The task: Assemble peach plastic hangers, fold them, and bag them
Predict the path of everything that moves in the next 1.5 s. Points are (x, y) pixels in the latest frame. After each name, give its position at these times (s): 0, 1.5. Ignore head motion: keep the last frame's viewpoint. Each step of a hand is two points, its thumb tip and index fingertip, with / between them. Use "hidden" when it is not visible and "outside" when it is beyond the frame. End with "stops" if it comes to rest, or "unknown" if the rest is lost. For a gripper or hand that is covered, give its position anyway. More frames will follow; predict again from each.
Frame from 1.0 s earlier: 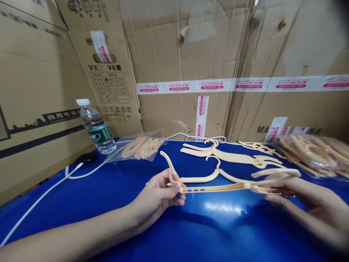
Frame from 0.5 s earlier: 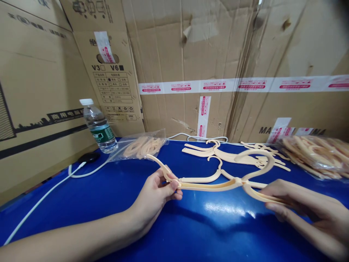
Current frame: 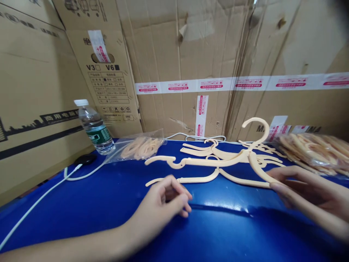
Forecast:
peach plastic hanger: (246, 154) (221, 174)
left hand: (190, 195)/(186, 200) (197, 239)/(204, 197)
right hand: (272, 189)/(268, 177) (267, 188)/(257, 178)

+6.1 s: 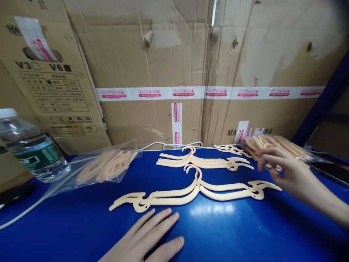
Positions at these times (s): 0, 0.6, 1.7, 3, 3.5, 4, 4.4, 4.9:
peach plastic hanger: (191, 161) (191, 161) (191, 161) (191, 161) (215, 156) (224, 180) (222, 195) (217, 192)
curved peach hanger end piece: hidden hidden hidden (161, 180) (133, 180) (139, 185) (144, 189) (139, 193)
right hand: (270, 170)/(261, 172) (264, 169)/(257, 173) (231, 148)/(231, 152) (209, 167)/(210, 167) (235, 174)/(232, 174) (238, 188)/(235, 189) (244, 197)/(236, 195) (244, 197)/(238, 196)

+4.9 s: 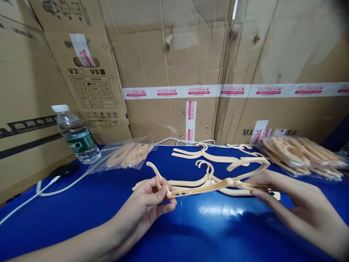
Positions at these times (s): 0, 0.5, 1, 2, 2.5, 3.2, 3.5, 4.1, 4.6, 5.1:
peach plastic hanger: (229, 183) (229, 191) (224, 185) (212, 192) (213, 184) stops
curved peach hanger end piece: (158, 177) (158, 176) (151, 177) (150, 200) (153, 191) (155, 188) stops
left hand: (175, 184)/(169, 191) (176, 188)/(166, 192) (173, 186)/(160, 188) (194, 259)/(197, 227) (191, 258)/(198, 215) (188, 242)/(198, 215) (181, 224)/(200, 229) (179, 222)/(201, 231) (172, 224)/(199, 235) (176, 223)/(197, 233)
right hand: (256, 190)/(250, 189) (256, 198)/(250, 196) (255, 205)/(247, 196) (243, 206)/(243, 213) (245, 195)/(243, 199) (248, 190)/(241, 193) (264, 199)/(245, 202) (257, 196)/(244, 205) (254, 197)/(243, 207) (252, 190)/(244, 196)

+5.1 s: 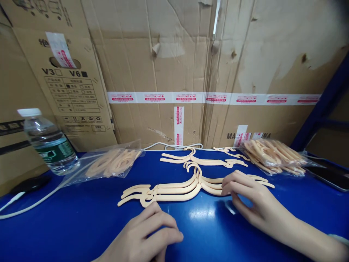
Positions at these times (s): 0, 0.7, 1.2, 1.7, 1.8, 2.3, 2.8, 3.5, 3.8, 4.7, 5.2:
peach plastic hanger: (191, 158) (191, 158) (191, 158) (191, 158) (191, 158) (191, 158) (191, 158) (216, 160) (216, 182) (213, 201) (224, 165)
curved peach hanger end piece: (226, 151) (226, 151) (227, 150) (228, 148) (218, 149) (173, 184) (159, 178) (133, 177) (141, 183) (134, 188) (137, 174)
left hand: (161, 234)/(182, 241) (178, 233)/(191, 241) (179, 235)/(192, 242) (178, 227)/(190, 227) (180, 220)/(189, 213) (180, 204)/(176, 217) (172, 192)/(170, 195) (153, 180)/(150, 185) (157, 187)/(154, 195) (157, 195)/(144, 201) (159, 195)/(153, 194)
right hand: (234, 192)/(226, 198) (230, 151)/(232, 150) (234, 154)/(235, 155) (229, 148)/(228, 151) (219, 150)/(218, 154) (182, 172)/(184, 177) (204, 164)/(205, 166) (228, 175)/(223, 173) (230, 190)/(223, 187) (237, 208)/(226, 203) (237, 196)/(232, 184)

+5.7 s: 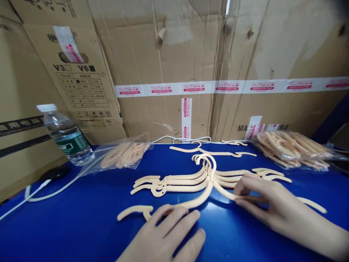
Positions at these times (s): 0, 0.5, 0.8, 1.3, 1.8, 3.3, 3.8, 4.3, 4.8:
peach plastic hanger: (212, 183) (210, 183) (210, 180) (207, 177) stops
curved peach hanger end piece: (145, 210) (151, 190) (151, 186) (152, 181) stops
left hand: (192, 260)/(214, 242) (188, 255)/(197, 215) (188, 249)/(197, 210) (186, 242)/(196, 206) (186, 242)/(194, 207) (172, 223)/(173, 237) (176, 222)/(180, 243) (176, 214)/(179, 234) (174, 208)/(186, 220)
right hand: (238, 197)/(239, 203) (239, 190)/(236, 194) (239, 187)/(235, 192) (240, 186)/(229, 186) (240, 189)/(229, 186) (241, 216)/(242, 229) stops

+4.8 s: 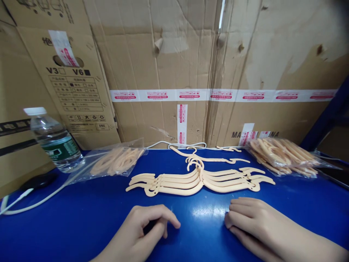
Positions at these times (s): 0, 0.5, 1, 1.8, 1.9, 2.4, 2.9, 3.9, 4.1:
peach plastic hanger: (194, 154) (194, 154) (194, 154) (194, 154) (194, 154) (201, 149) (214, 165) (212, 202) (210, 191)
curved peach hanger end piece: (229, 148) (229, 148) (229, 149) (180, 188) (178, 187) (163, 179) (141, 176) (136, 185) (133, 186)
left hand: (166, 220)/(178, 233) (175, 217)/(183, 216) (188, 226)/(198, 227) (185, 207)/(186, 218) (184, 203)/(185, 213) (178, 196)/(178, 196) (159, 183)/(157, 187) (158, 198)/(145, 200) (156, 196)/(144, 197)
right hand: (233, 227)/(233, 241) (240, 152)/(237, 155) (221, 150)/(222, 146) (188, 162)/(190, 171) (199, 159)/(199, 159) (218, 154)/(219, 157) (233, 185)/(226, 180) (231, 207)/(225, 204) (229, 205)/(224, 201)

